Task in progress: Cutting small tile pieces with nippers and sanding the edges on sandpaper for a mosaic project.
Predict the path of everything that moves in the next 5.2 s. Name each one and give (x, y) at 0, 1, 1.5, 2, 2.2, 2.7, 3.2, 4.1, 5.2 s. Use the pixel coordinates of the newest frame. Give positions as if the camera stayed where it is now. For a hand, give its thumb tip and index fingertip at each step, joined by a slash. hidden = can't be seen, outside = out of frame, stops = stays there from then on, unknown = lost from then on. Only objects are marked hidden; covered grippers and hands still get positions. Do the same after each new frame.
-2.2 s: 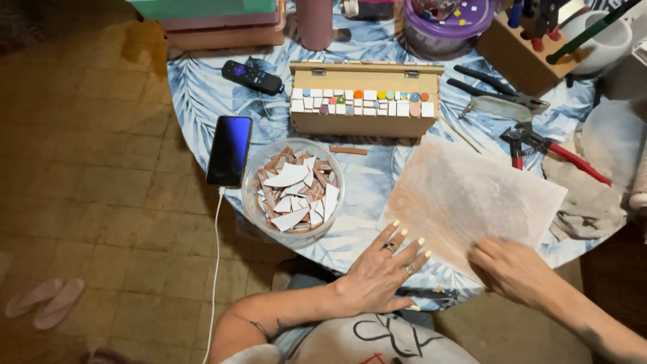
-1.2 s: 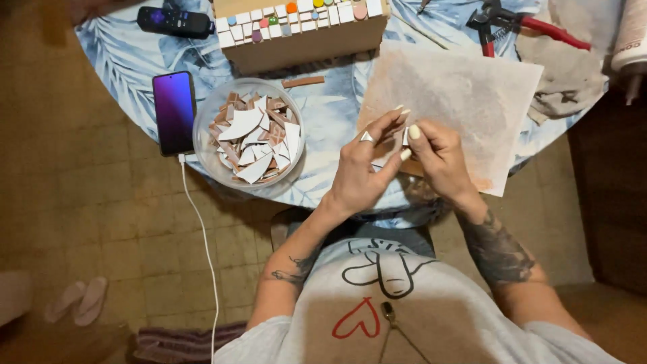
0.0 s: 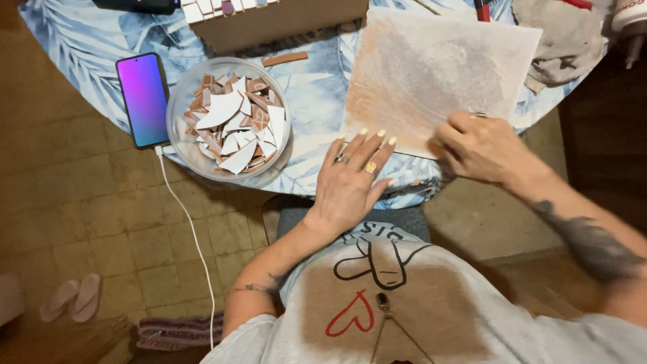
small white tile piece: hidden hidden hidden (399, 108) (400, 111) (395, 120) (393, 132) hidden hidden
left hand: (392, 178)/(393, 142) (388, 194)/(382, 149) (400, 167)/(394, 126) (396, 124)/(398, 102) (395, 121)/(400, 103) (390, 131)/(395, 105) (391, 142)/(393, 115) (395, 201)/(393, 148) (392, 200)/(394, 149)
right hand: (439, 143)/(447, 141) (362, 118)/(364, 119) (430, 133)/(429, 142) (406, 103)/(408, 131) (409, 103)/(415, 133) (400, 119)/(411, 146) (400, 119)/(409, 149) (360, 110)/(372, 109) (367, 112)/(371, 109)

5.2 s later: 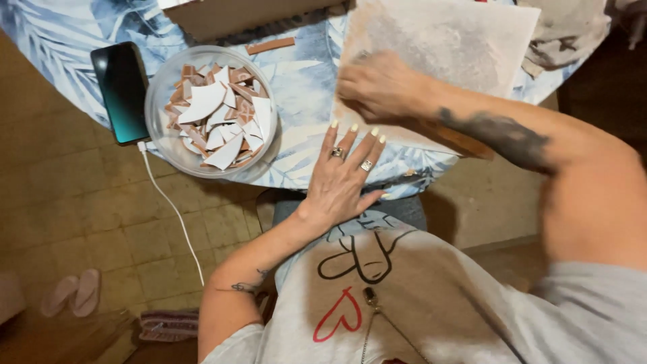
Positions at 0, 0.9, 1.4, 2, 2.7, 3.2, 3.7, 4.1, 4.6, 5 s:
small white tile piece: hidden (403, 118) (392, 138) hidden hidden hidden (379, 125) (381, 121) (383, 124) (381, 134)
left hand: (384, 194)/(384, 141) (403, 139)/(399, 112) (382, 157)/(380, 142) (379, 190)/(359, 140) (375, 190)/(357, 141) (377, 184)/(361, 141) (371, 146)/(374, 117) (370, 140)/(373, 112) (380, 139)/(380, 109) (385, 149)/(379, 121)
right hand: (356, 103)/(360, 99) (409, 110)/(419, 143) (394, 127)/(408, 139) (435, 136)/(442, 138) (388, 134)/(395, 130) (448, 142)/(454, 142) (389, 118)/(379, 129) (401, 114)/(374, 128) (391, 117)/(375, 131) (385, 128)/(374, 140)

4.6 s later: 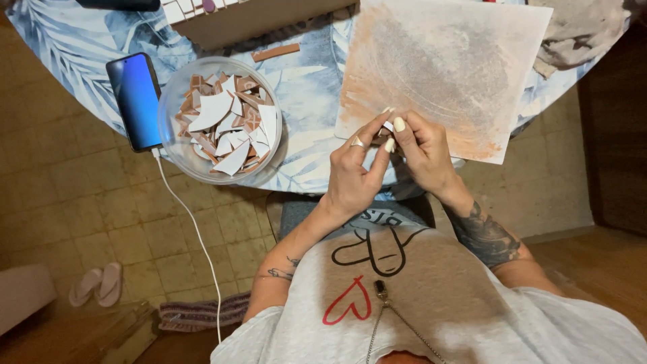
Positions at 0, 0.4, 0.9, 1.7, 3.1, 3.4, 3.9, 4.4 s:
small white tile piece: (388, 126) (386, 136) (381, 154) hidden hidden (367, 31) (370, 25) outside
left hand: (386, 141)/(386, 112) (390, 151)/(385, 123) (384, 163)/(380, 133) (395, 199)/(387, 145) (371, 106)/(375, 50) (354, 78)/(365, 25) (357, 61)/(366, 16) (360, 52)/(372, 18)
right hand: (396, 120)/(381, 133) (390, 131)/(380, 142) (384, 140)/(392, 164) (376, 114)/(383, 112) (386, 66)/(394, 75) (379, 28)/(375, 4) (378, 29)/(370, 12) outside

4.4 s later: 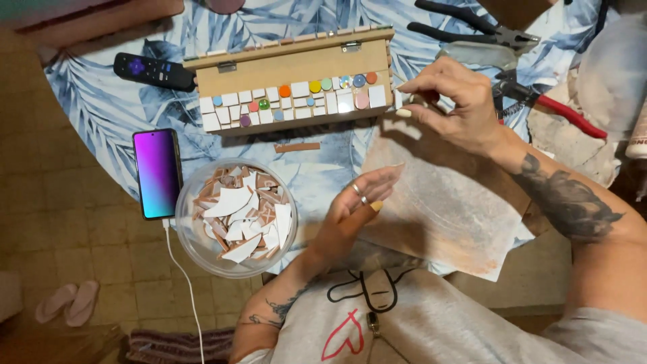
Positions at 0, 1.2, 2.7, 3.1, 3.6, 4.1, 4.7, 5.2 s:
small white tile piece: (398, 100) (429, 164) (422, 264) (416, 251) (416, 248) (421, 251) (420, 254) (419, 249)
white glue bottle: (641, 133) (641, 133) (635, 248) (580, 224) (581, 227) (576, 224) (584, 212) (579, 205)
left hand: (380, 205)/(394, 172) (400, 227)/(404, 191) (429, 271)/(424, 252) (416, 255)/(414, 239) (416, 255)/(414, 239) (422, 258)/(417, 242) (425, 262)/(416, 248) (424, 253)/(413, 241)
right hand: (404, 105)/(405, 89) (424, 173)/(430, 168) (619, 286)/(619, 186) (536, 258)/outside (543, 242)/(622, 226) (529, 240)/(622, 232) (542, 228)/outside (534, 224)/(639, 242)

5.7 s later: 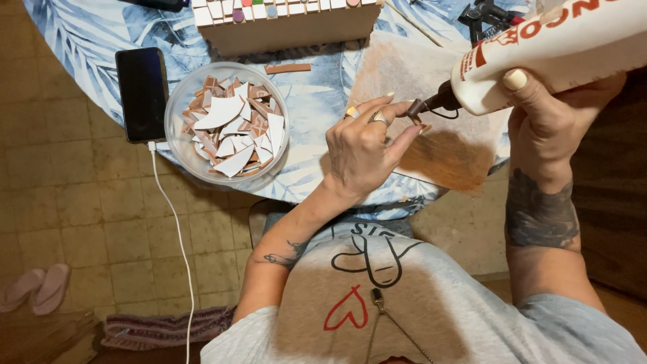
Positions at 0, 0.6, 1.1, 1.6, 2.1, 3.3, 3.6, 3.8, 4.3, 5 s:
small white tile piece: (414, 119) (412, 121) (407, 116) (396, 100) hidden outside outside outside outside outside
white glue bottle: (551, 51) (553, 54) (555, 53) outside outside stops
left hand: (419, 126)/(405, 109) (416, 128)/(408, 109) (410, 125)/(403, 107) (391, 101)/(388, 102) (372, 48)/(386, 56) (363, 63)/(385, 73) (365, 65)/(388, 74) (368, 66)/(388, 76) stops
right hand: (509, 77)/(602, 40) (509, 83)/(607, 51) (516, 81)/(612, 47) (469, 0)/outside (384, 64)/(388, 46) outside outside outside outside outside

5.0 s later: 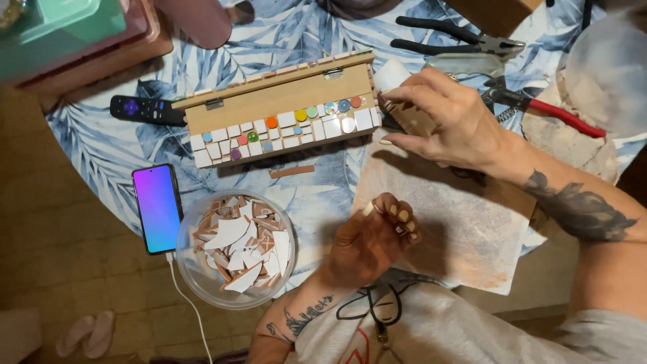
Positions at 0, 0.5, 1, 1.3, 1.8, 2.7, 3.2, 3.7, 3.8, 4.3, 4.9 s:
long narrow tile strip: (292, 171) (292, 171) (292, 171) (292, 171) (292, 171) (292, 171) (292, 171) (292, 171) (292, 171) (327, 187) (388, 215)
left hand: (369, 208)/(390, 210) (371, 211)/(390, 211) (370, 208)/(388, 209) (371, 209)/(389, 210) (372, 209)/(389, 215) (368, 205)/(389, 210) (331, 266)/(406, 209) (421, 295)/(433, 282) (373, 289)/(386, 278) (296, 183)/(296, 173) (402, 272)/(406, 247)
right hand: (388, 131)/(390, 95) (378, 127)/(380, 103) (379, 124)/(381, 107) (376, 124)/(380, 106) (400, 117)/(381, 107) (404, 133)/(395, 102) (412, 254)/(414, 217) outside/(492, 294) (472, 300)/(465, 266) (465, 165)/(472, 146) (421, 250)/(415, 232)

